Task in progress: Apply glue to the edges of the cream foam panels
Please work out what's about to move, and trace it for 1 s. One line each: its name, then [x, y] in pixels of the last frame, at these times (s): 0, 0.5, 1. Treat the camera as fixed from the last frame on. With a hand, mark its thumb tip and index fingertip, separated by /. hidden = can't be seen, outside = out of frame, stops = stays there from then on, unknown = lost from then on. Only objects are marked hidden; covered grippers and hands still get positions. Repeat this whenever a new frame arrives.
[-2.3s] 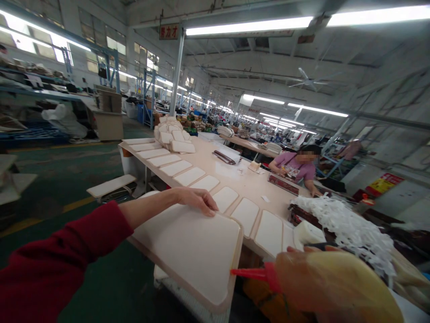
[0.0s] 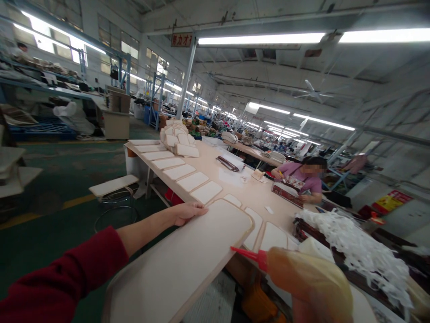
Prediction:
cream foam panel with tan border: [183, 263] [189, 261] [194, 258]
amber glue bottle with red nozzle: hidden [300, 281] [304, 290]
left hand: [212, 211]/[205, 213] [216, 208]/[208, 210] [220, 205]/[213, 206]

